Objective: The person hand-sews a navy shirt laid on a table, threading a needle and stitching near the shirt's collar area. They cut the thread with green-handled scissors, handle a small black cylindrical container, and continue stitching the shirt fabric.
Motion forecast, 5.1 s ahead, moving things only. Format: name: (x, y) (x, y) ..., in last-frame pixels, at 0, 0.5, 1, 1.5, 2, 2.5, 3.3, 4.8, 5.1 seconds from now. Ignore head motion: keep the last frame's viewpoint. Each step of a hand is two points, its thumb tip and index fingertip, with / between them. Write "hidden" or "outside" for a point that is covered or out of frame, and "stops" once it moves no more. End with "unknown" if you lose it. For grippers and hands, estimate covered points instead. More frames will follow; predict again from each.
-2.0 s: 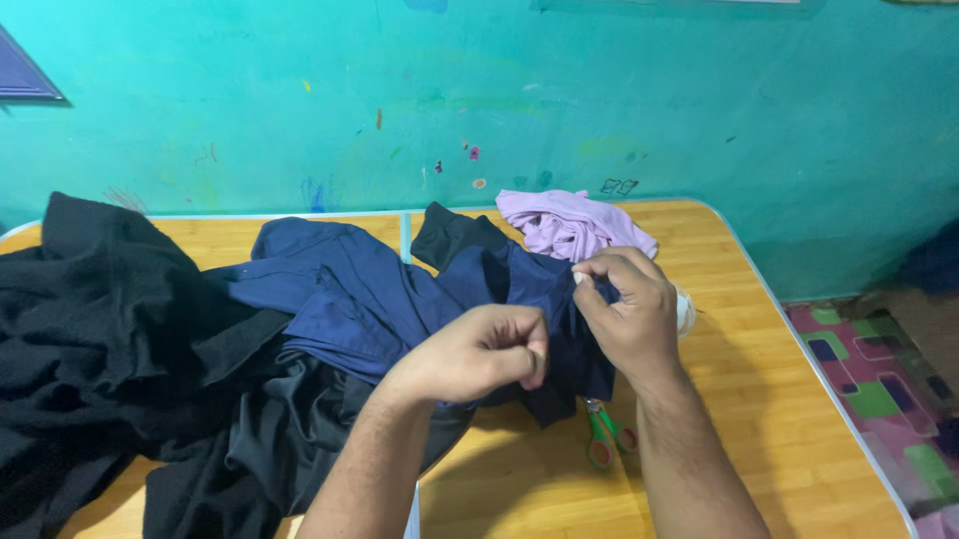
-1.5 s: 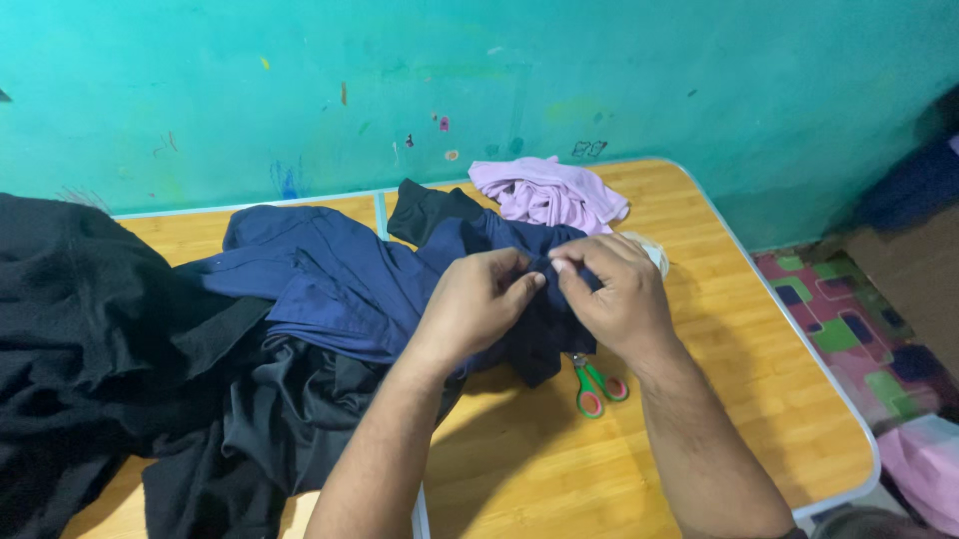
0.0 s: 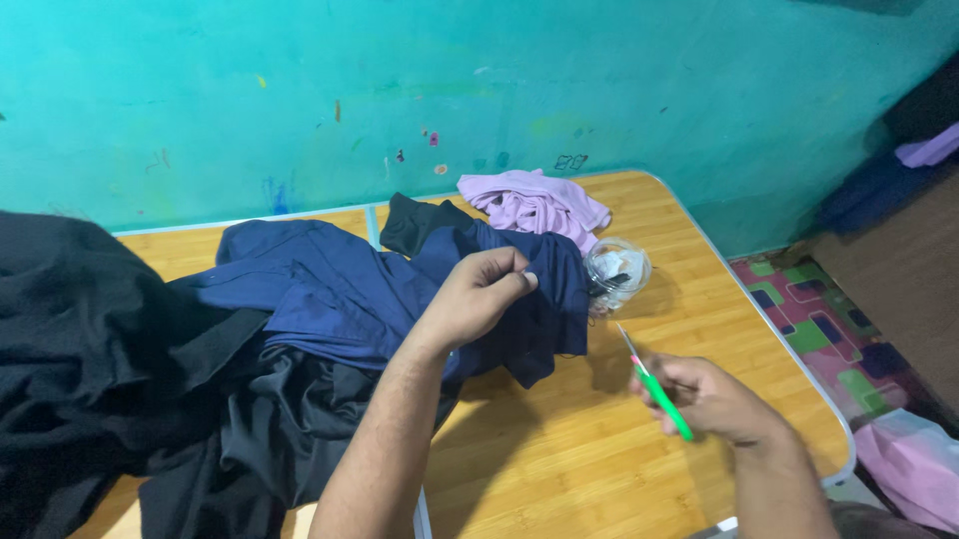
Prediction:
navy blue shirt: (393, 292) (414, 290) (420, 287) stops
green-handled scissors: (652, 386) (611, 366) (618, 379) (617, 378) (614, 378) (629, 371) (652, 348) (624, 339) (624, 337)
left hand: (531, 279)/(522, 292) (578, 316)/(572, 327) (593, 320)/(586, 334) (598, 323)/(591, 339) (597, 323)/(590, 337) (595, 321)/(585, 333) (604, 323)/(595, 307) (581, 304)/(583, 311) (589, 309)/(591, 315)
right hand: (660, 426)/(645, 395) (614, 412)/(595, 377) (614, 416)/(607, 397) (617, 414)/(610, 402) (613, 413)/(611, 408) (626, 401)/(624, 402) (612, 378)/(639, 336) (602, 381)/(647, 336) (613, 375)/(654, 338)

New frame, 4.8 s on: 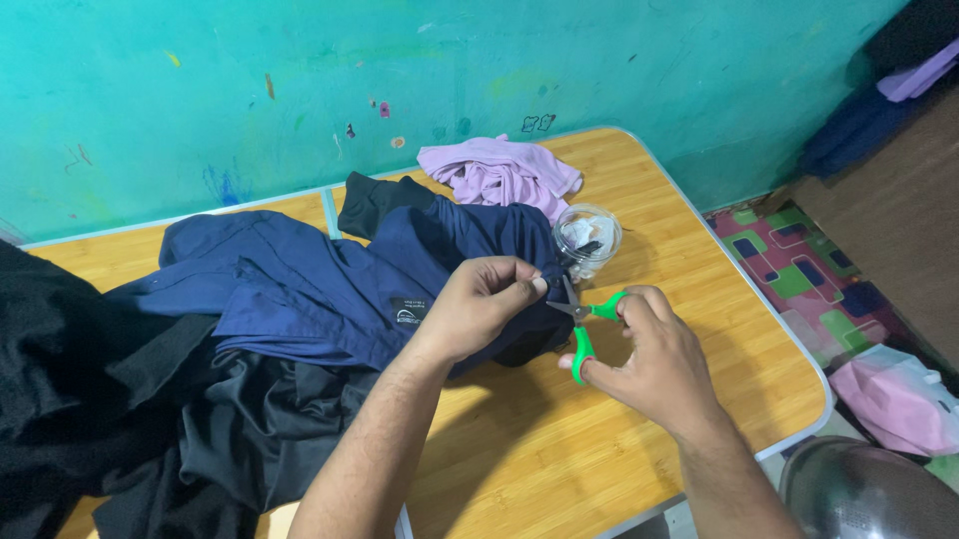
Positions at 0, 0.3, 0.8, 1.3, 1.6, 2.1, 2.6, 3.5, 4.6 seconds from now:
green-handled scissors: (586, 319) (588, 315) (589, 316) (588, 326) (597, 322) (619, 306) (636, 295) (589, 342) (585, 330)
left hand: (540, 285)/(543, 292) (547, 291)/(551, 295) (549, 291)/(552, 296) (548, 289)/(548, 295) (546, 289)/(547, 294) (560, 300)/(555, 307) (554, 299)/(550, 310) (540, 283)/(538, 292) (549, 295)/(543, 299)
right hand: (565, 364)/(609, 313) (577, 355)/(618, 315) (590, 357)/(619, 325) (569, 368)/(609, 358) (577, 351)/(613, 346) (577, 321)/(619, 288) (601, 302)/(643, 277) (576, 388)/(625, 372) (569, 371)/(618, 367)

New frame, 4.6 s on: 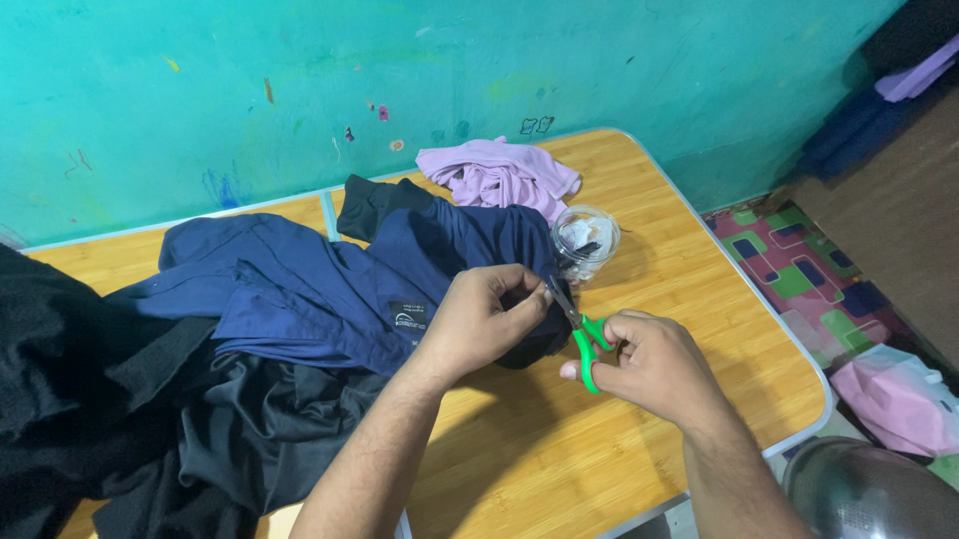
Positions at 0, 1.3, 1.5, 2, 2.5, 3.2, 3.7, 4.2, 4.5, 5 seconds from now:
navy blue shirt: (369, 281) (370, 283) (369, 283) (366, 285) (360, 290) (375, 297) (377, 308) (362, 294) stops
green-handled scissors: (581, 331) (588, 363) (579, 375) (565, 382) stops
piece of black thread: hidden hidden hidden hidden (578, 282) (594, 265) (630, 251) (629, 209) hidden hidden
left hand: (545, 296)/(540, 301) (514, 271)/(521, 276) (510, 264)/(515, 272) (500, 260)/(507, 267) (474, 246)/(481, 254) (403, 227)/(413, 230) (419, 250)/(427, 257) (490, 326)/(499, 330) (496, 281)/(501, 283) (499, 275)/(502, 279)
right hand: (566, 372)/(615, 367) (585, 396)/(623, 367) (579, 404)/(607, 382) (559, 324)/(583, 312) (604, 285)/(600, 290) (653, 261)/(644, 267) (685, 246)/(676, 258) (683, 140)/(674, 152) (584, 180)/(604, 143) (523, 311)/(527, 280)

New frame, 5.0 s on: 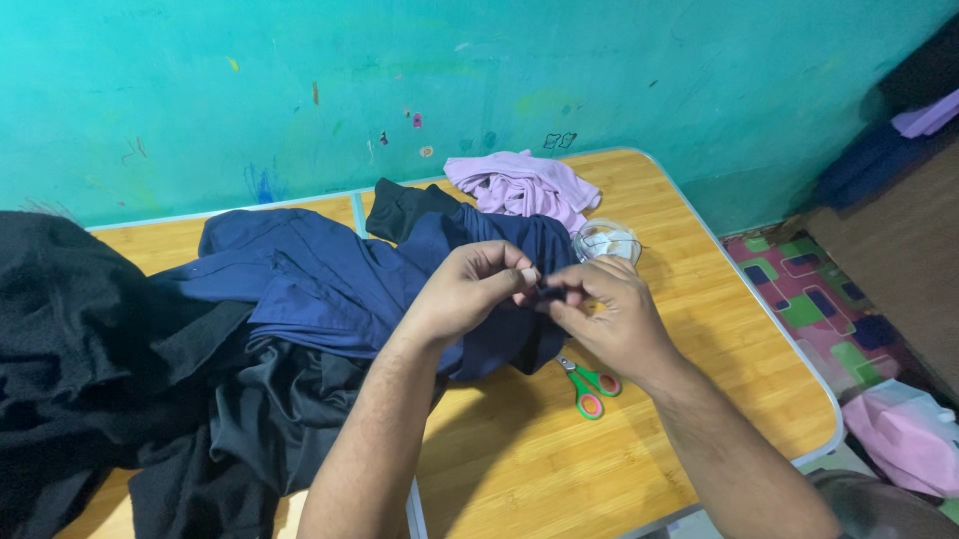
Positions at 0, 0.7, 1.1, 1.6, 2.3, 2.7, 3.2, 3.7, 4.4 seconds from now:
green-handled scissors: (586, 383) (586, 383) (586, 383) (586, 383) (586, 383) (586, 382) (614, 373) (627, 358) (630, 330)
left hand: (527, 275)/(529, 279) (535, 271)/(534, 278) (533, 264)/(536, 268) (534, 258)/(536, 263) (530, 252)/(534, 258) (525, 249)/(529, 255) (531, 266)/(536, 273) (553, 310)/(556, 320) (537, 287)/(544, 294)
right hand: (549, 311)/(555, 281) (575, 292)/(569, 291) (580, 295)/(574, 270) (559, 311)/(568, 305) (598, 350)/(613, 345) (592, 400)/(613, 382) (635, 396)/(639, 388) (668, 412)/(659, 381) (659, 380)/(660, 347)

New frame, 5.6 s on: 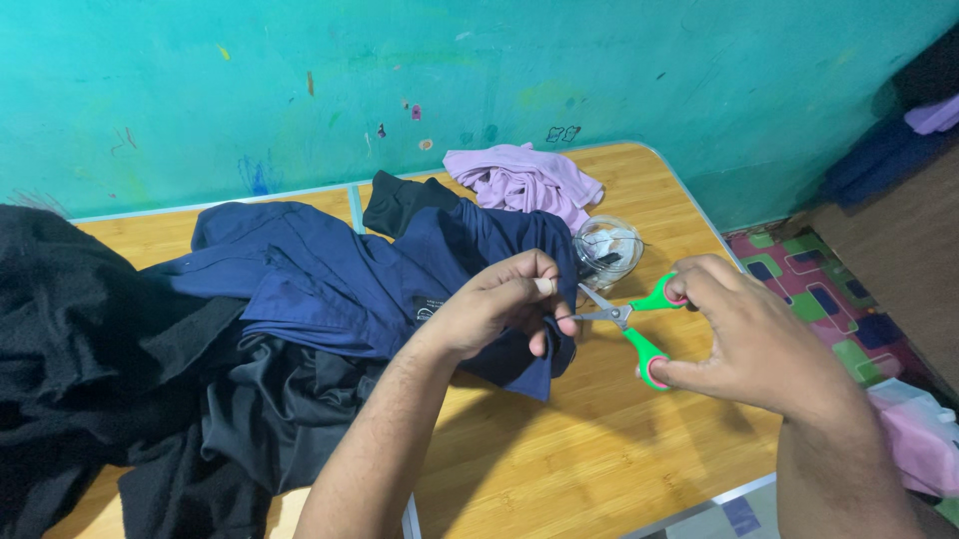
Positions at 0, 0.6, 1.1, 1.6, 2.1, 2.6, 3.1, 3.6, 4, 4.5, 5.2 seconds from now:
green-handled scissors: (635, 322) (614, 369) (602, 387) stops
left hand: (548, 278)/(553, 290) (526, 267)/(529, 276) (526, 267)/(531, 273) (521, 267)/(529, 274) (525, 269)/(533, 277) (524, 267)/(530, 276) (519, 268)/(525, 277) (515, 267)/(519, 273) (527, 267)/(533, 277) (536, 279)/(538, 286) (529, 279)/(532, 288)
right hand: (654, 371)/(672, 292) (631, 397)/(652, 358) (594, 345)/(614, 332) (595, 329)/(586, 329) (560, 350)/(573, 336) (606, 328)/(598, 328) (616, 318)/(595, 293) (613, 320)/(591, 288) (630, 309)/(612, 280) (650, 293)/(635, 267) (658, 275)/(647, 255)

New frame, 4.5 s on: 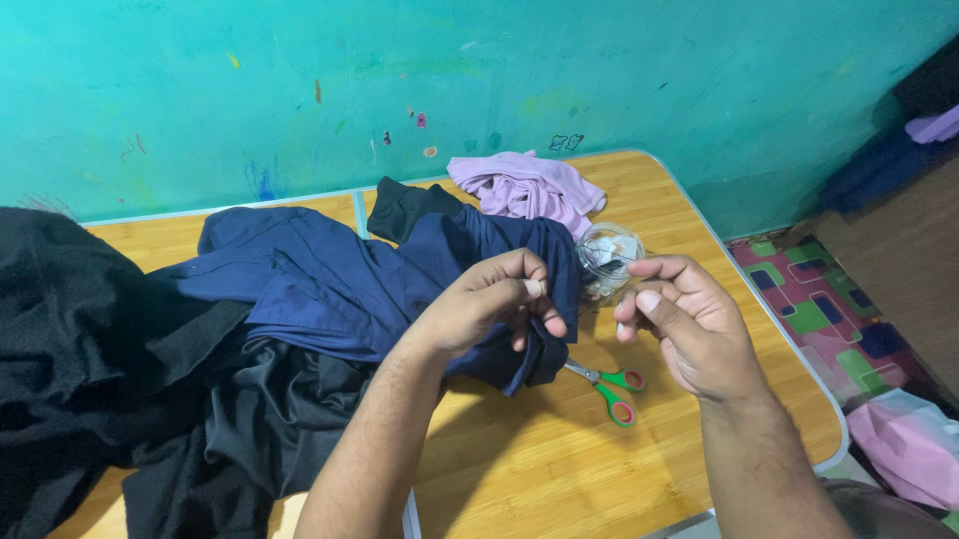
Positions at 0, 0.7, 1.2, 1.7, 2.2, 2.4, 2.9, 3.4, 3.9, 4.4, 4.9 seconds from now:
navy blue shirt: (396, 286) (392, 285) (392, 284) (391, 284) (391, 285) (389, 287) (389, 288) (390, 291) (377, 294) stops
left hand: (537, 283)/(539, 291) (531, 283)/(533, 292) (522, 273)/(525, 282) (512, 263)/(518, 273) (513, 263)/(519, 271) (528, 269)/(533, 277) (521, 257)/(528, 261) (495, 241)/(502, 245) (462, 225)/(468, 231) (471, 230)/(474, 236) (488, 235)/(492, 235)
right hand: (650, 298)/(636, 272) (658, 279)/(648, 260) (612, 302)/(598, 290) (611, 325)/(601, 318) (605, 297)/(604, 284) (592, 298)/(589, 285) (558, 332)/(568, 311) (570, 343)/(570, 329) (567, 352)/(566, 341) (553, 365)/(551, 351) (536, 327)/(536, 332)

